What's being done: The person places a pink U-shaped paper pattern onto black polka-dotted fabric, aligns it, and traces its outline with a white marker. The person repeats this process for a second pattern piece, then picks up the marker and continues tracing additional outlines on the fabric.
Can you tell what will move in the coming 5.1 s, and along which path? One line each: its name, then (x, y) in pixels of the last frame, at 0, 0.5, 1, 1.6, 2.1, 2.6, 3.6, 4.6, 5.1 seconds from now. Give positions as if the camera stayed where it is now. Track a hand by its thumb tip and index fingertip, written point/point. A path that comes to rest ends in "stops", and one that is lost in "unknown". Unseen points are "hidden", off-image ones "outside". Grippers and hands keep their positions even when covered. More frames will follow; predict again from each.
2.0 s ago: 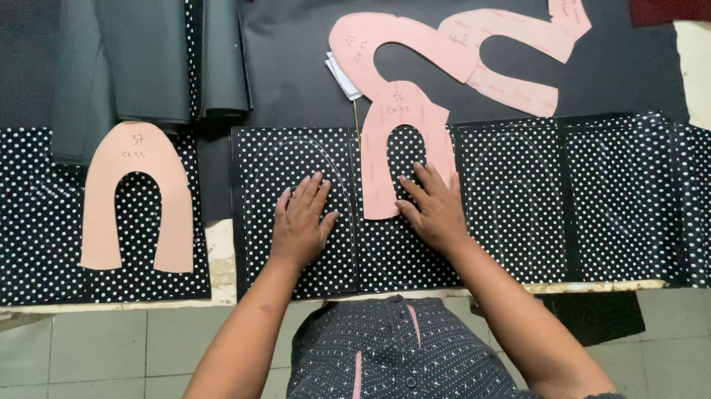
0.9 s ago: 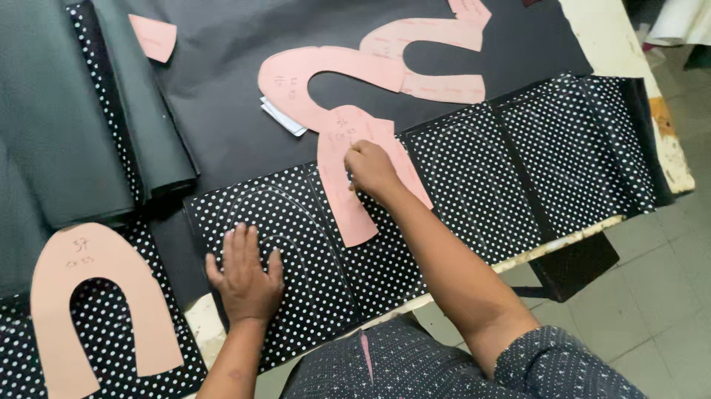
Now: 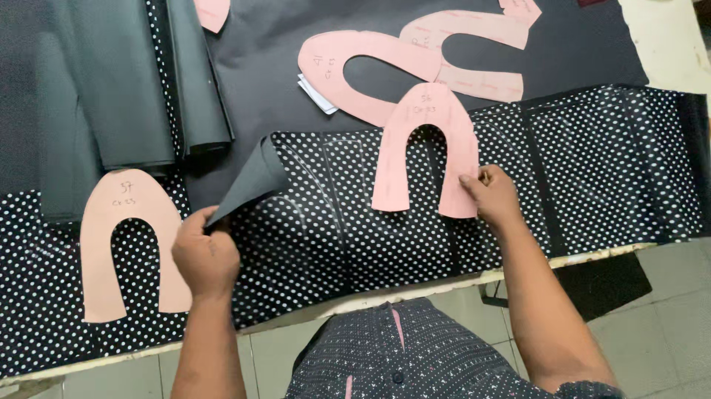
pink U-shaped paper pattern marked 36: (425, 111) (372, 121) (462, 140) (660, 60) (476, 122) (476, 122) (503, 98) (486, 232) (485, 230)
long black polka-dot fabric strip: (472, 194) (412, 199) (375, 202) (367, 196) (379, 195) (364, 193) stops
right hand: (461, 178)/(469, 179) (405, 183)/(418, 179) (497, 198)/(494, 199) (643, 149)/(644, 151) (588, 153)/(617, 140) (604, 143)/(624, 130) (564, 135)/(562, 134) (522, 180)/(520, 160) (520, 180)/(516, 163)

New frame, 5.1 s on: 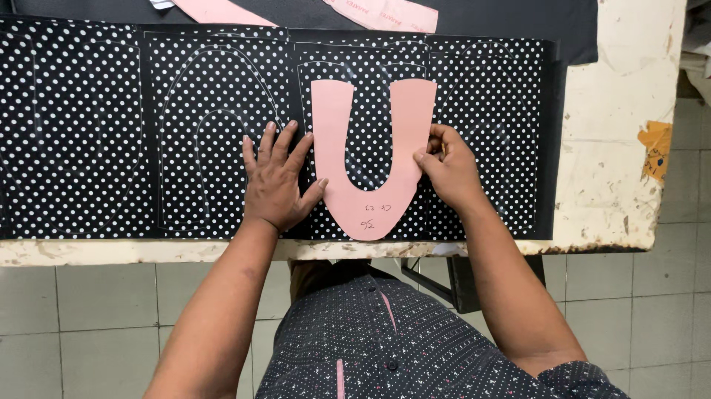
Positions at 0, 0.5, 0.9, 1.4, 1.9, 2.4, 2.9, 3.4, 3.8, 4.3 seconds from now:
right hand: (417, 154)/(421, 132) (415, 152)/(429, 131) (411, 176)/(421, 141) (410, 175)/(420, 140) (407, 176)/(419, 138) stops

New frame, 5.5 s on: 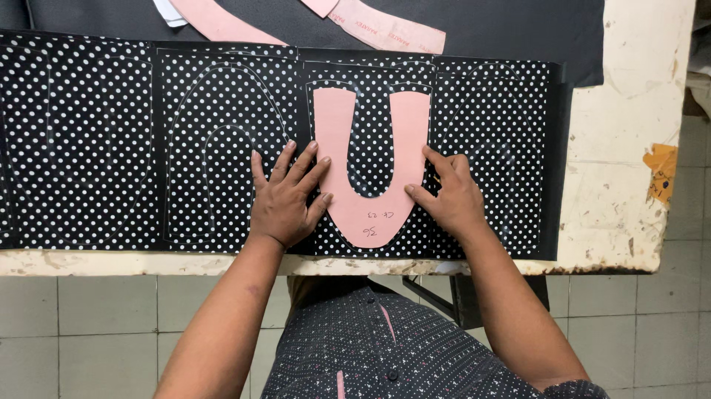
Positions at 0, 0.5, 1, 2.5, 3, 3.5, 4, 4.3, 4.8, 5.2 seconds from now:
left hand: (330, 195)/(327, 160) (331, 195)/(326, 161) (331, 196)/(326, 161) (331, 197)/(325, 162) (331, 200)/(322, 161) (330, 203)/(322, 160) (331, 207)/(324, 164) (331, 206)/(323, 163) (333, 206)/(331, 169) (329, 188)/(337, 149)
right hand: (408, 190)/(428, 150) (407, 187)/(428, 149) (407, 187)/(428, 148) (407, 186)/(426, 148) (417, 185)/(427, 151) (409, 190)/(428, 150) (411, 190)/(429, 152) (411, 191)/(429, 151) (409, 190)/(430, 152) (418, 155)/(421, 142)

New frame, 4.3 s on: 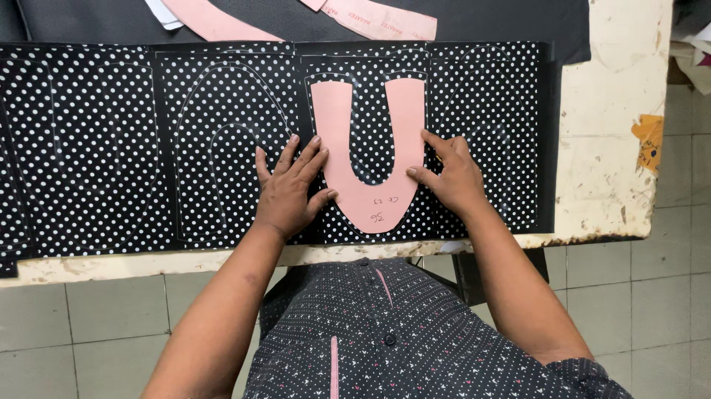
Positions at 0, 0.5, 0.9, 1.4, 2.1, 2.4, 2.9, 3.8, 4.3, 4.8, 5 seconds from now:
thin gold marking pen: hidden hidden (423, 128) (353, 78) (335, 78) (361, 78) (363, 85) (399, 175) (404, 123) (399, 80) (401, 76)
left hand: (335, 193)/(324, 152) (337, 193)/(332, 157) (332, 176)/(336, 137) (348, 156)/(348, 132) (344, 159)/(347, 115) (343, 157)/(347, 120) (338, 174)/(347, 121) (348, 160)/(348, 126) (366, 153)/(387, 133) (373, 157)/(403, 136) (369, 163)/(402, 139)
right hand: (410, 173)/(425, 134) (409, 173)/(426, 135) (416, 138)/(418, 125) (355, 71)/(350, 73) (333, 72)/(337, 74) (358, 72)/(363, 76) (363, 84)/(367, 83) (394, 175)/(400, 177) (401, 120)/(408, 121) (396, 77)/(402, 80) (398, 72)/(403, 75)

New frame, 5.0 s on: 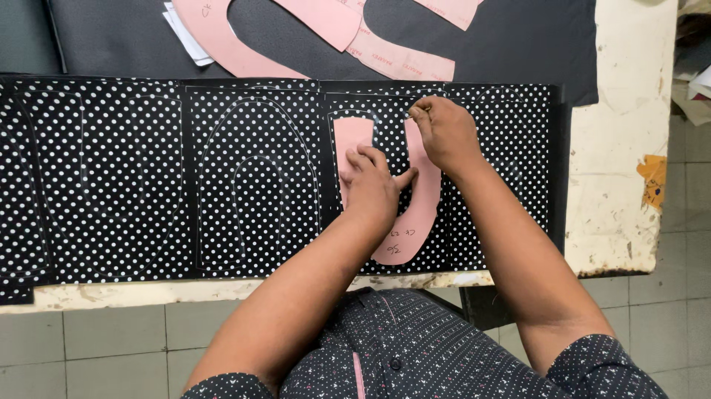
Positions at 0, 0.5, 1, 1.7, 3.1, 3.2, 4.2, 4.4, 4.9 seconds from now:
thin gold marking pen: (416, 112) (453, 113) (452, 152) (420, 261) (351, 208) (348, 209) (340, 110) (403, 96) (460, 167)
left hand: (381, 192)/(413, 169) (391, 205)/(414, 170) (404, 231)/(413, 169) (404, 227)/(397, 154) (394, 211)/(389, 183) (394, 209)/(387, 181) (373, 195)/(370, 190) (368, 203)/(365, 193) (363, 211)/(354, 184)
right hand: (413, 109)/(417, 111) (453, 109)/(452, 111) (455, 150)/(453, 151) (418, 265)/(421, 261) (353, 204)/(354, 201) (349, 209)/(351, 206) (341, 101)/(348, 101) (409, 105)/(404, 101) (442, 169)/(440, 168)

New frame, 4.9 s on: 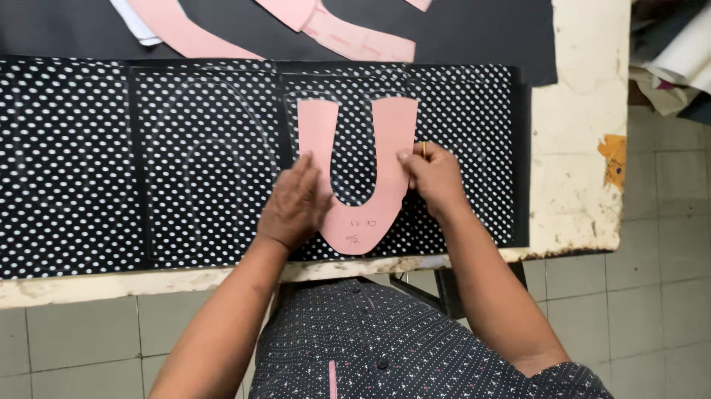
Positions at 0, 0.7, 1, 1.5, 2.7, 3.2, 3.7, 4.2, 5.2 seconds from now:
pink U-shaped paper pattern marked 36: (353, 221) (494, 126) (456, 123) (454, 123) stops
thin gold marking pen: (424, 150) (538, 201) (517, 183) (504, 179) stops
left hand: (328, 196)/(317, 169) (324, 191)/(312, 169) (351, 196)/(343, 172) (416, 205)/(404, 167) (417, 211)/(408, 175) (418, 213)/(408, 175) (420, 216)/(410, 175) (420, 216)/(409, 176) (418, 207)/(408, 175)
right hand: (407, 152)/(406, 151) (520, 203)/(535, 188) (495, 189)/(504, 175) (487, 189)/(494, 172) (487, 195)/(495, 162) stops

